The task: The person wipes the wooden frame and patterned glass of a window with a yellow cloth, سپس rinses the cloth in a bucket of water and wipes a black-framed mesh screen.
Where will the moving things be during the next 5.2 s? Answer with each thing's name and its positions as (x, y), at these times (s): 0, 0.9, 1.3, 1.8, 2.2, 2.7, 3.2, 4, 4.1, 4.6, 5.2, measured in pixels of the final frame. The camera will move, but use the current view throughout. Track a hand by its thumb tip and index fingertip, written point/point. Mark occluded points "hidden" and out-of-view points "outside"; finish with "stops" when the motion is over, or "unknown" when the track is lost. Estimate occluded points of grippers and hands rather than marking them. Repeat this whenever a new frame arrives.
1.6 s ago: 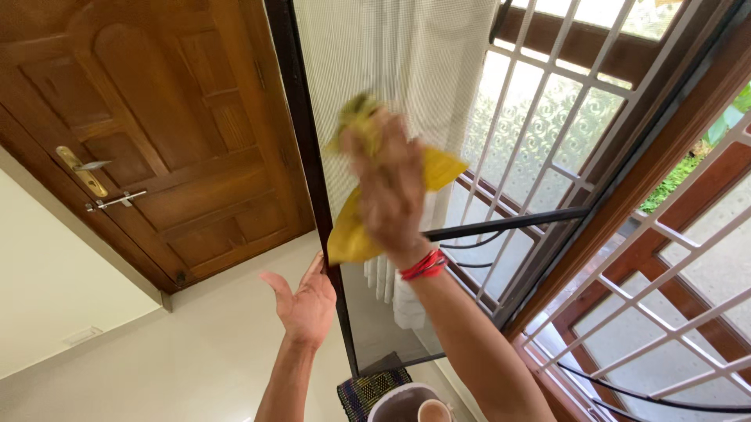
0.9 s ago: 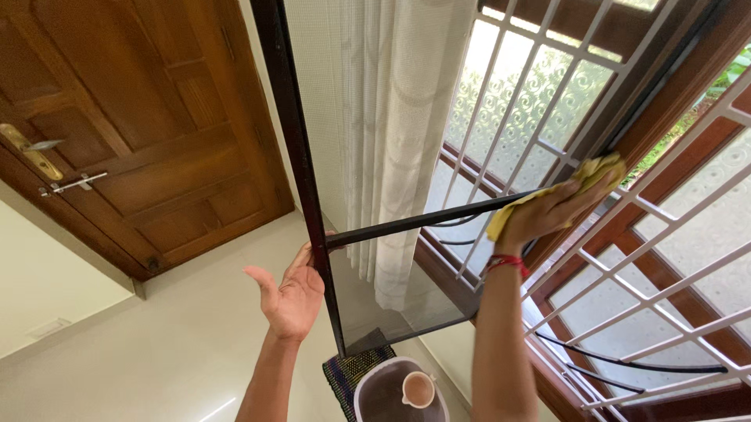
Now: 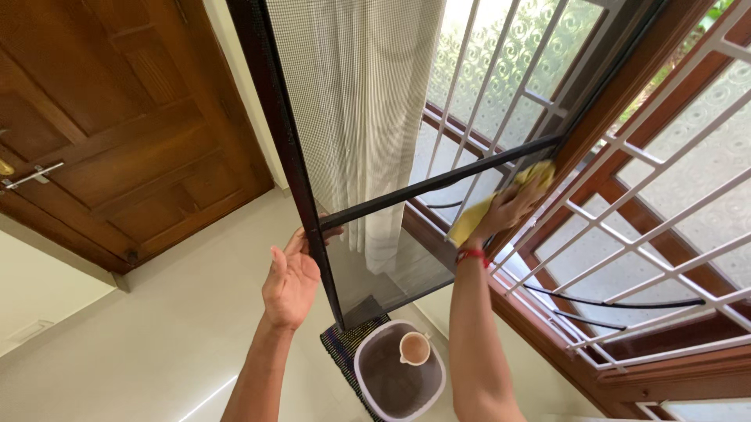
yellow cloth: (502, 202) (458, 233) (470, 214) (453, 207) (371, 219) (376, 261) (422, 263) (432, 304) (435, 307) (419, 386) outside
black-framed mesh screen: (440, 147) (430, 151) (422, 141) (432, 142) (427, 135) (430, 152) (449, 157) (448, 160) (443, 159) (395, 188) (618, 328)
left hand: (271, 245)/(323, 216) (274, 256)/(303, 229) (275, 236)/(295, 211) (290, 218)/(301, 201) (281, 225)/(303, 210) (296, 222)/(316, 218) (310, 219)/(312, 212) (308, 224)/(313, 217) (306, 228)/(311, 221) (312, 294)/(314, 284) outside
right hand: (514, 188)/(538, 178) (454, 229)/(489, 218) (455, 214)/(454, 199) (443, 207)/(433, 198) (342, 234)/(331, 215) (356, 272)/(338, 264) (412, 269)/(389, 265) (437, 305)/(435, 286) (439, 311)/(436, 297) (459, 369)/(430, 353) outside

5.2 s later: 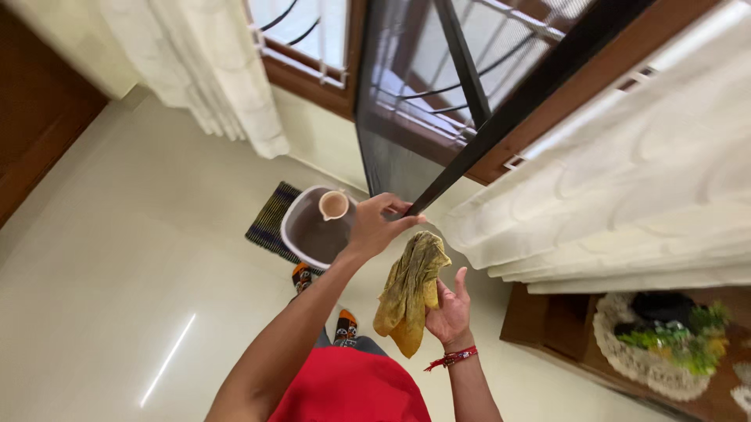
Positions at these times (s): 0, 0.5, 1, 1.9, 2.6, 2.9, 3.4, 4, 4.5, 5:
yellow cloth: (411, 290) (488, 288) (483, 289) (364, 242) (323, 234) (320, 230) (328, 234) (324, 239) (335, 242) (326, 235)
black-framed mesh screen: (452, 76) (504, 67) (485, 75) (485, 75) (485, 75) hidden hidden hidden hidden hidden
left hand: (421, 218)/(410, 208) (511, 205)/(521, 173) (440, 232)/(438, 222) (277, 263)/(278, 261) (306, 241)/(309, 233) (304, 236)/(305, 234) (308, 237)/(308, 236) stops
right hand: (466, 267)/(413, 261) (555, 292)/(499, 263) (544, 294)/(493, 269) (378, 232)/(370, 228) (318, 258)/(319, 239) (315, 247)/(314, 232) (325, 252)/(325, 239) (321, 250)/(322, 239) (325, 253)/(326, 243) (329, 252)/(330, 245)

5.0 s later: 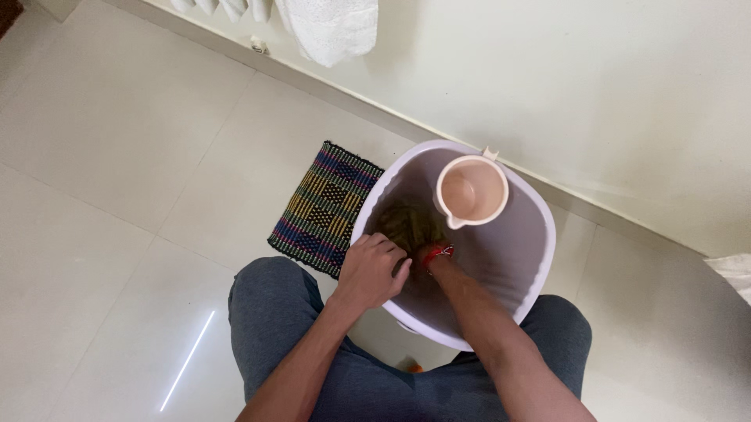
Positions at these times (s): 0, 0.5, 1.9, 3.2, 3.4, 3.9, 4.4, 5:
yellow cloth: (408, 229) (420, 237) (417, 241) (462, 248) (464, 250) (453, 251) (420, 269) (425, 266)
left hand: (408, 263)/(402, 257) (408, 261)/(403, 256) (412, 260)/(412, 232) (412, 226)/(406, 222) (416, 228)/(411, 224) (412, 238)/(403, 238) (410, 245)/(417, 221) (402, 240)/(407, 225)
right hand: (415, 261)/(415, 245) (421, 260)/(421, 249) (428, 265)/(426, 263) (536, 265)/(532, 252) (535, 262)/(532, 250) (509, 286)/(503, 276) (431, 298)/(425, 278) (403, 279)/(395, 263)

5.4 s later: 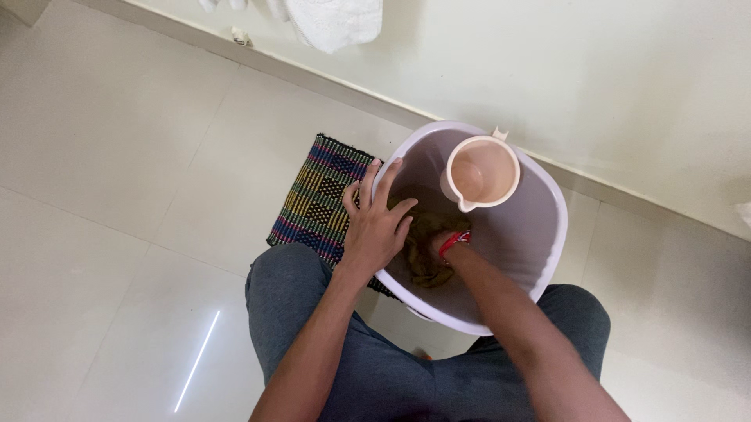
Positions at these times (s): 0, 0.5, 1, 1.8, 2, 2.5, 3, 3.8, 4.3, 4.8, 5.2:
yellow cloth: (429, 246) (444, 226) (544, 214) (521, 223) (519, 223) (500, 221) (456, 245) (429, 258) (424, 258) (433, 242) (472, 236)
left hand: (408, 221)/(412, 204) (432, 242)/(427, 225) (497, 219)/(490, 204) (443, 197)/(429, 196) (456, 208)/(440, 200) (449, 202)/(436, 195) (441, 215)/(423, 213) (432, 206)/(418, 195) (427, 199)/(411, 189) (428, 184)/(418, 176) (433, 190)/(424, 172)
right hand: (432, 266)/(416, 247) (489, 276)/(458, 225) (611, 274)/(630, 211) (610, 216)/(610, 214) (603, 225)/(607, 218) (562, 231)/(564, 224) (496, 274)/(494, 266) (433, 228)/(433, 210) (428, 226)/(428, 211) (474, 246)/(466, 243) (514, 234)/(509, 227)

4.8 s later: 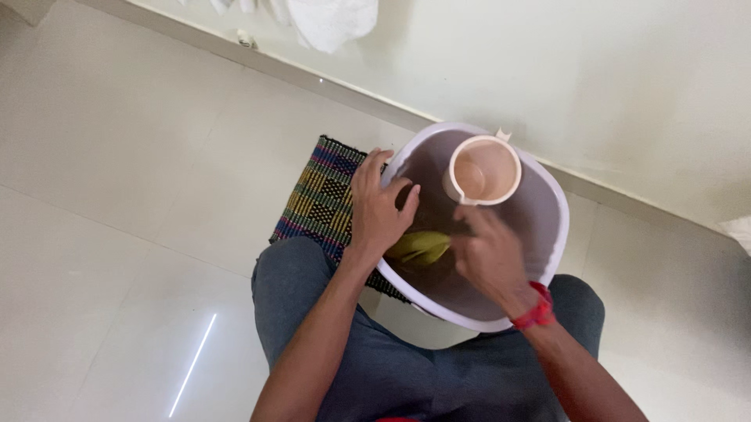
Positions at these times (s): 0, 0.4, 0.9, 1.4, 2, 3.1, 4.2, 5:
yellow cloth: (420, 247) (455, 240) (448, 249) (420, 255) (414, 265) (411, 259) (435, 257) (471, 247)
left hand: (416, 191)/(406, 184) (420, 197)/(412, 180) (432, 210)/(427, 160) (431, 208)/(419, 159) (426, 209)/(413, 159) (423, 207)/(409, 161) (443, 220)/(431, 189) (471, 255)/(488, 252)
right hand: (460, 251)/(452, 248) (495, 239)/(490, 231) (481, 242)/(475, 237) (457, 264)/(450, 246) (394, 233)/(391, 218) (429, 298)/(425, 285) (463, 256)/(463, 248) (475, 272)/(478, 234)

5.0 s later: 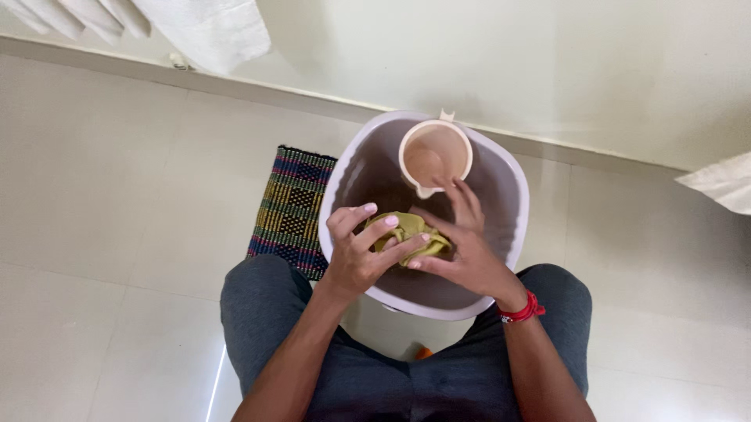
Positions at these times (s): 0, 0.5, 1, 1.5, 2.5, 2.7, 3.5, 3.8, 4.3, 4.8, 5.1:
left hand: (409, 243)/(422, 240) (408, 261)/(410, 226) (406, 247)/(413, 226) (413, 254)/(403, 222) (426, 259)/(403, 218) (404, 244)/(400, 227) (402, 252)/(405, 213) (405, 246)/(411, 229) (413, 261)/(403, 242) (403, 231)/(410, 206) (403, 240)/(408, 218)
right hand: (413, 261)/(413, 220) (438, 252)/(417, 233) (422, 257)/(419, 226) (429, 239)/(419, 229) (418, 245)/(422, 221) (417, 270)/(422, 202) (413, 237)/(407, 199) (421, 240)/(424, 228) (413, 245)/(423, 235) (423, 235)/(422, 207) (423, 228)/(422, 206)

